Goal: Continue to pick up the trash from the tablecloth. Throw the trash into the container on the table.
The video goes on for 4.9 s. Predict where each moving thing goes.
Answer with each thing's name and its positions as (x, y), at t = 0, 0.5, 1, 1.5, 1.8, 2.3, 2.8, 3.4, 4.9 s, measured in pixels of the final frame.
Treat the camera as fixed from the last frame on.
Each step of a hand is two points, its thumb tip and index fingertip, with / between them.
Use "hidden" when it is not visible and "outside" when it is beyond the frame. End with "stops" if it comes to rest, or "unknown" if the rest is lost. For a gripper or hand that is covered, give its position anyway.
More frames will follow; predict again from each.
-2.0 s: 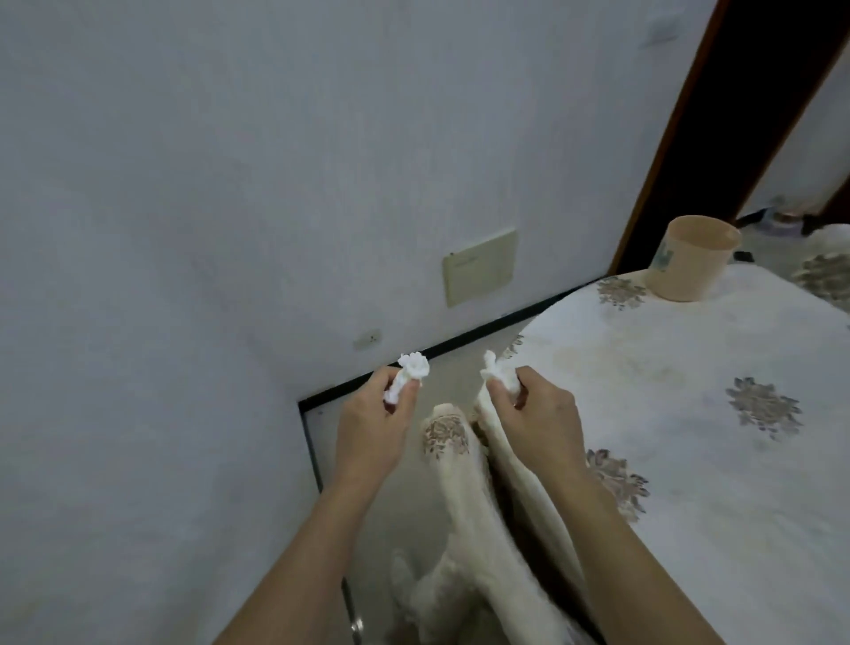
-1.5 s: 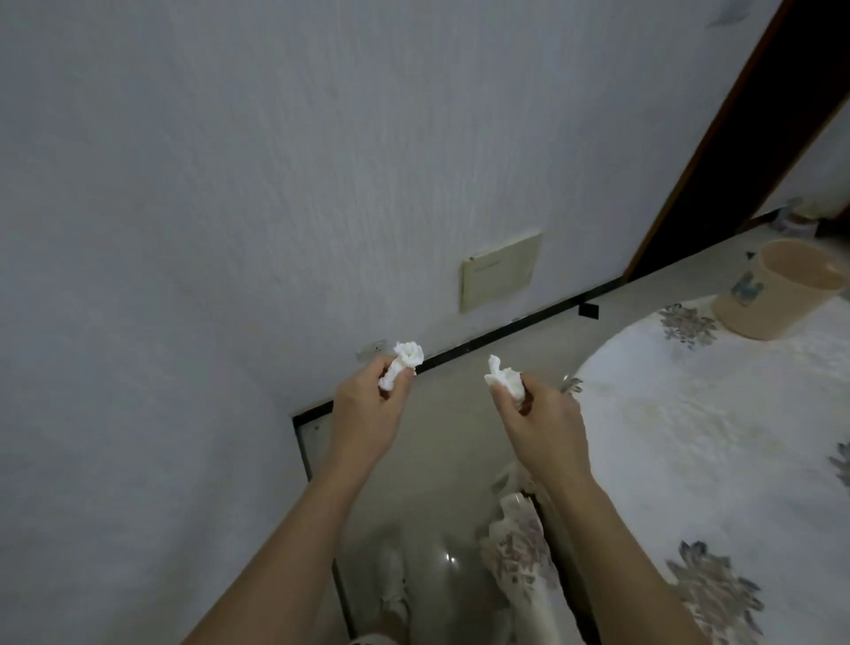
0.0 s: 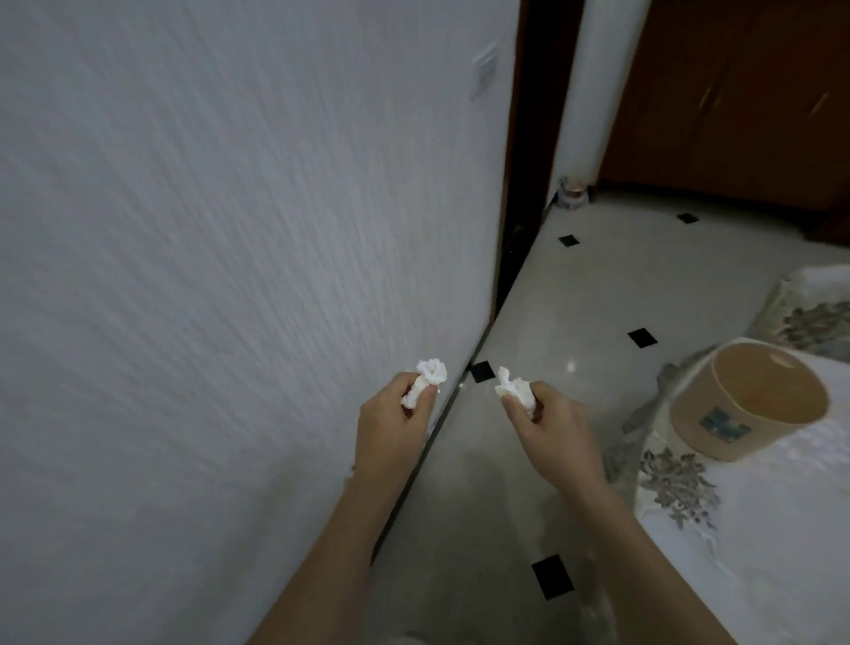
crumpled white tissue: (425, 379) (506, 258) (603, 194) (762, 213) (839, 246) outside (829, 353) hidden hidden
crumpled white tissue: (515, 390) (569, 279) (653, 222) (791, 244) outside (832, 348) (806, 368) hidden hidden
left hand: (433, 389)/(433, 395) (508, 264)/(505, 272) (601, 200)/(597, 206) (757, 219)/(751, 221) (830, 249)/(827, 253) outside (821, 341)/(839, 358) (833, 337)/outside outside
right hand: (508, 393)/(533, 424) (563, 283)/(581, 307) (646, 225)/(650, 242) (781, 244)/(776, 265) (849, 279)/(830, 297) (833, 346)/(784, 341) (802, 357)/(772, 365) (805, 359)/(836, 389) outside

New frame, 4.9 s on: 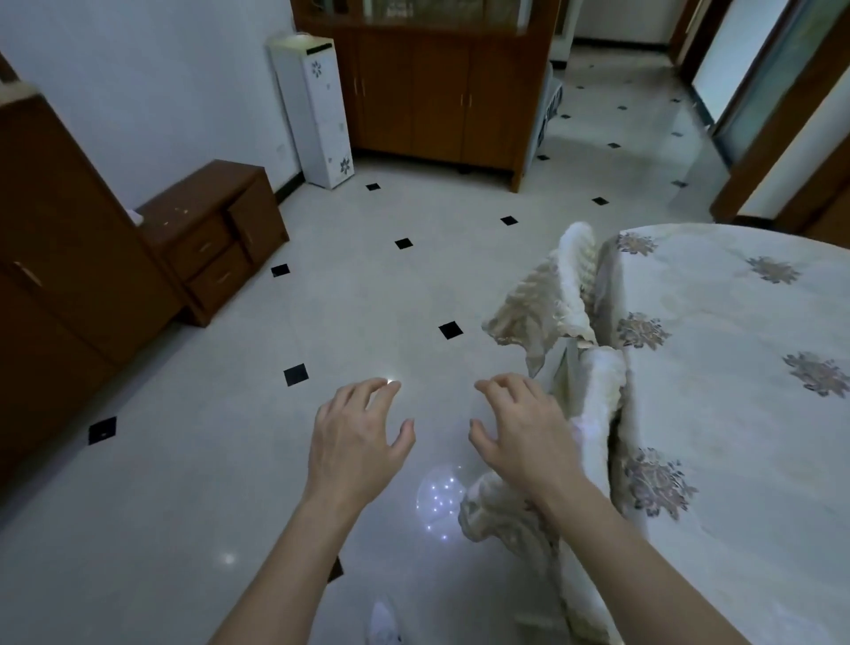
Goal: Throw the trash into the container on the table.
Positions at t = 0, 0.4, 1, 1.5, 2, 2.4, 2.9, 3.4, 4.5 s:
left hand: (404, 424)/(392, 394) (350, 325)/(345, 307) (404, 212)/(399, 203) (445, 163)/(441, 160) (479, 119)/(478, 117) (517, 107)/(520, 107) (605, 100)/(607, 101) (679, 105)/(684, 104) outside
right hand: (480, 425)/(485, 394) (416, 328)/(425, 311) (444, 223)/(450, 213) (487, 176)/(492, 169) (509, 130)/(517, 128) (541, 116)/(551, 116) (623, 116)/(632, 116) (696, 125)/(708, 123) outside

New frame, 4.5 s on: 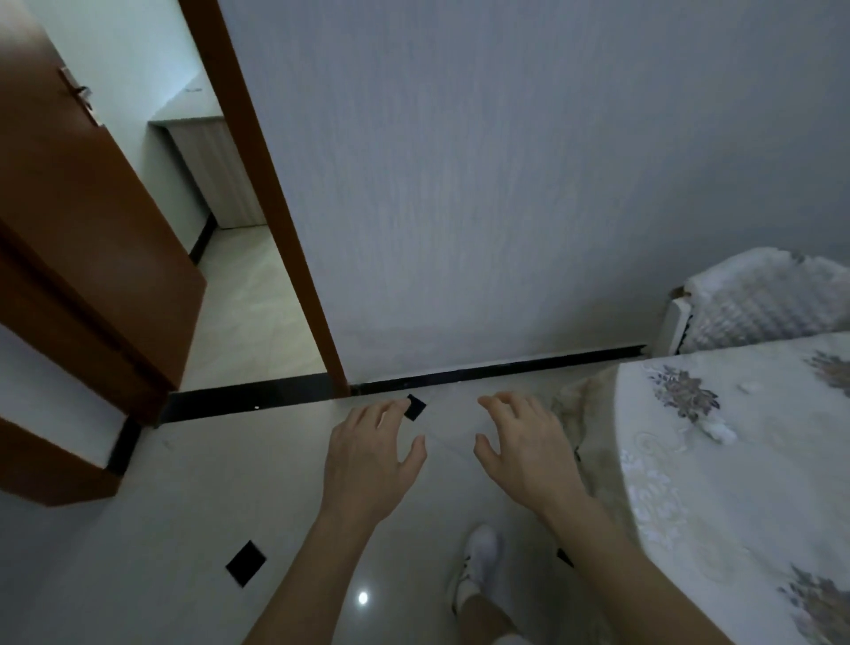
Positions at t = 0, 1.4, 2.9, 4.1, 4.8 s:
small white paper scrap: hidden hidden (754, 392) outside outside
crumpled white paper wad: (717, 430) hidden (730, 429) outside outside
left hand: (417, 441)/(403, 411) (671, 272)/(678, 275) (746, 393)/(757, 394) outside outside
right hand: (483, 441)/(488, 413) (699, 326)/(719, 324) (722, 417)/(729, 431) outside outside

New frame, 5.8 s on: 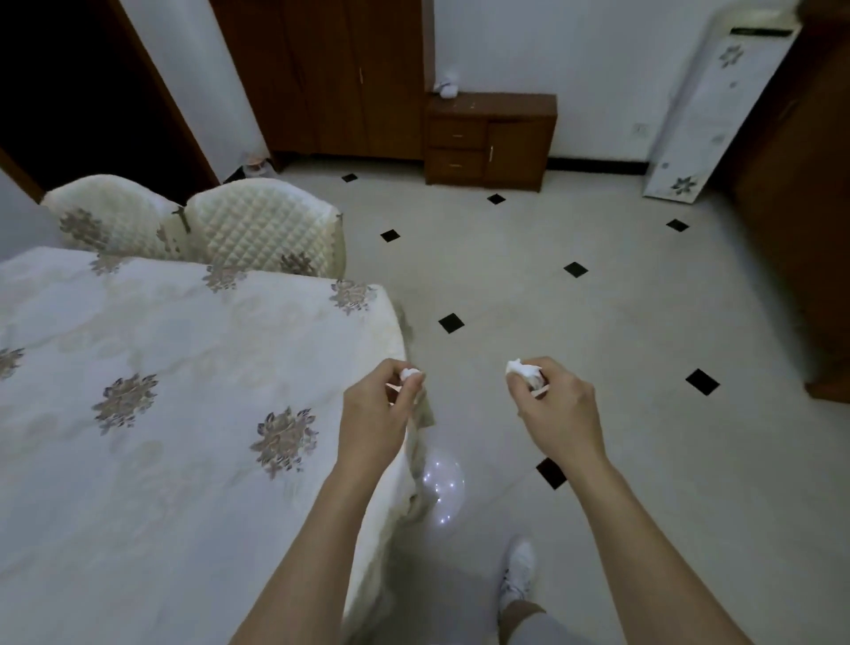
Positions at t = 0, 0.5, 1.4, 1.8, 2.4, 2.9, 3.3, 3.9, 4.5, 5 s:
small white paper scrap: (408, 376) (484, 245) (405, 132) (373, 115) (315, 76) (240, 92) (159, 90) (79, 100) (6, 121) outside
crumpled white paper wad: (526, 375) (568, 247) (459, 125) (418, 111) (344, 68) (266, 78) (191, 78) (101, 91) (14, 111) outside
left hand: (416, 375)/(419, 386) (490, 243)/(492, 251) (409, 129)/(411, 136) (376, 115)/(379, 117) (318, 74)/(321, 80) (243, 92)/(247, 93) (161, 87)/(165, 92) (81, 96)/(84, 101) (5, 117)/(10, 124) outside
right hand: (514, 368)/(517, 384) (559, 245)/(564, 257) (454, 126)/(461, 135) (413, 113)/(419, 117) (340, 67)/(345, 74) (262, 80)/(270, 83) (188, 79)/(192, 83) (99, 92)/(101, 95) (14, 113)/(25, 113) outside

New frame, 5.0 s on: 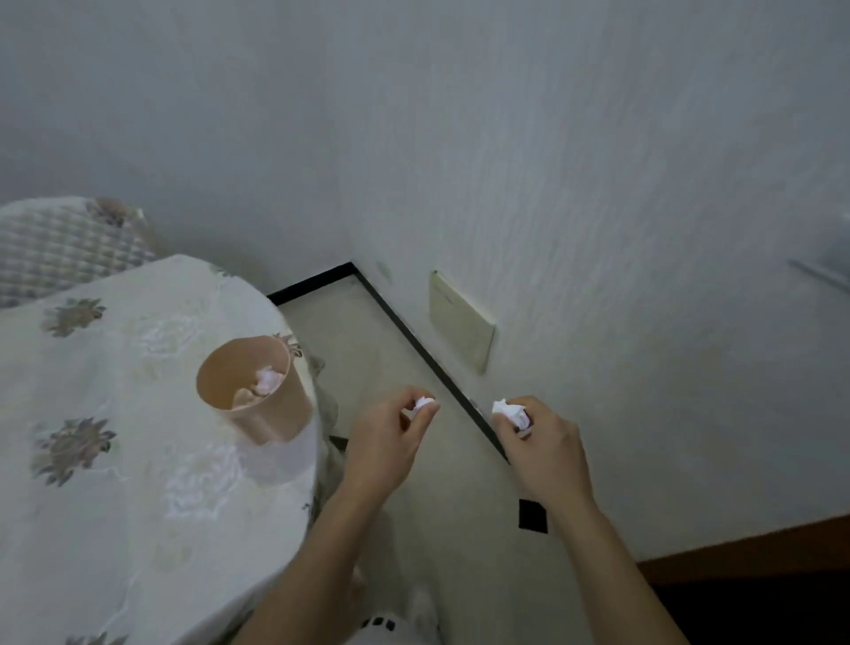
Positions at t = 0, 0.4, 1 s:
small white paper scrap: (422, 403) (332, 338) (193, 354)
crumpled white paper wad: (511, 414) (406, 335) (257, 319)
left hand: (433, 402)/(433, 408) (338, 334)/(339, 341) (199, 349)/(201, 355)
right hand: (502, 412)/(506, 431) (398, 336)/(413, 353) (249, 323)/(250, 325)

